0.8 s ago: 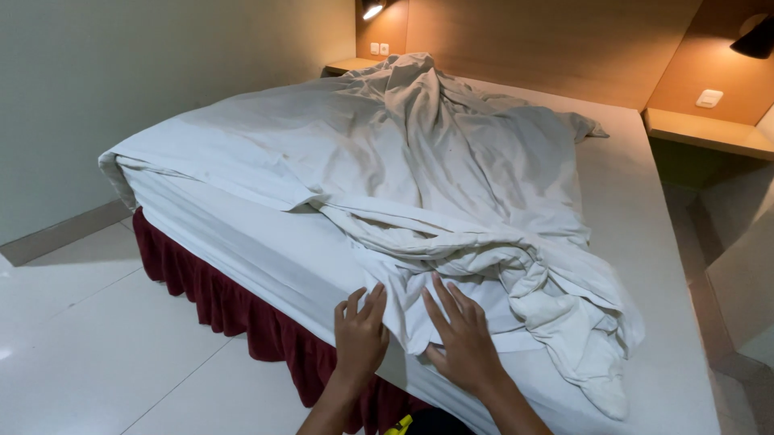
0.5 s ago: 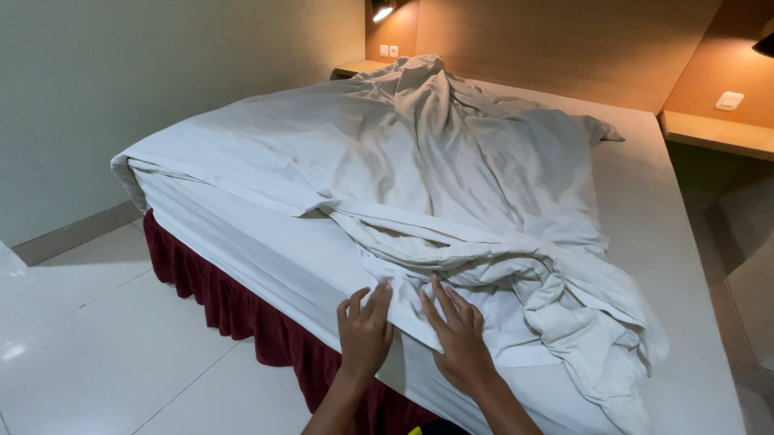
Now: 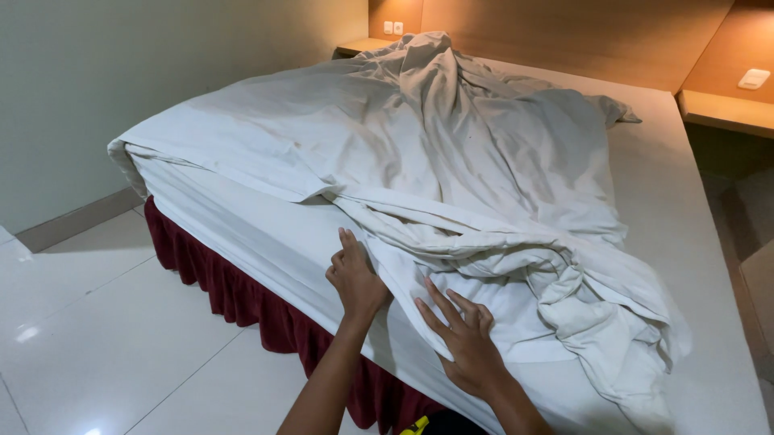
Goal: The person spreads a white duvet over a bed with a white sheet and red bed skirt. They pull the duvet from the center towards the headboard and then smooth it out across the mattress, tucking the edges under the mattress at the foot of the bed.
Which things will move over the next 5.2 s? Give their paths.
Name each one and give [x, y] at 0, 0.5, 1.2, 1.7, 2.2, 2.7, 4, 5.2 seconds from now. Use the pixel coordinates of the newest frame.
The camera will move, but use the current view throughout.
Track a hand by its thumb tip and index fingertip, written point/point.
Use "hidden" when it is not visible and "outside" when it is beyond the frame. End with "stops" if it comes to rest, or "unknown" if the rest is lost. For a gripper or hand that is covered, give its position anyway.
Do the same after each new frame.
white duvet: [435, 175] [440, 179] [443, 177] [438, 175] [437, 180] [436, 179] [440, 186] [429, 192]
left hand: [388, 262]/[346, 232] [323, 297]/[330, 269] [346, 313]/[332, 263] [327, 282]/[335, 258] [365, 344]/[371, 323] [343, 306]/[343, 256] [301, 342]/[289, 294] [418, 401]/[423, 390]
right hand: [442, 356]/[412, 299] [450, 356]/[417, 301] [466, 353]/[442, 294] [473, 353]/[444, 295] [468, 355]/[441, 294] [459, 359]/[433, 296] [471, 357]/[431, 299] [458, 346]/[439, 303]

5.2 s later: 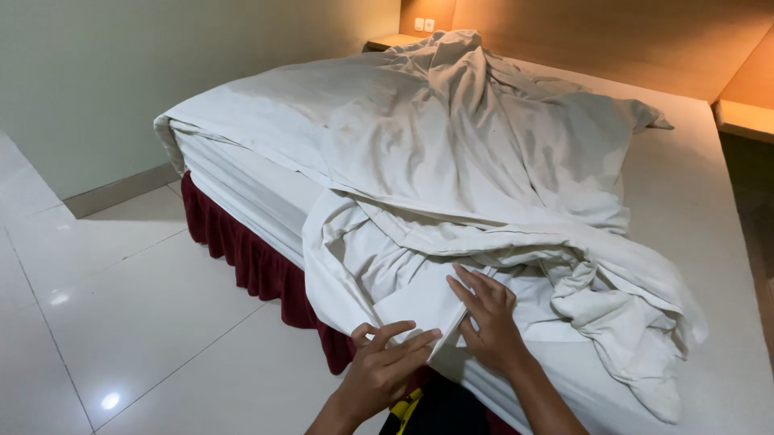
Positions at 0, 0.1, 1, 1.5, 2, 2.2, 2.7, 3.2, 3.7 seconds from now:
white duvet: [445, 172] [447, 175] [432, 179] [435, 180] [434, 189] [434, 185] [430, 184] [432, 184] [435, 188]
left hand: [424, 364]/[428, 353] [426, 367]/[429, 355] [556, 348]/[519, 297] [531, 328]/[526, 302] [572, 373]/[572, 352] [565, 374]/[565, 351] [564, 378]/[560, 348] [564, 372]/[561, 341] [473, 246]/[472, 222]
right hand: [464, 321]/[449, 278] [474, 315]/[455, 280] [585, 347]/[593, 303] [564, 334]/[611, 280] [578, 333]/[602, 283] [578, 333]/[603, 285] [574, 335]/[599, 286] [573, 334]/[598, 287] [580, 339]/[604, 291]

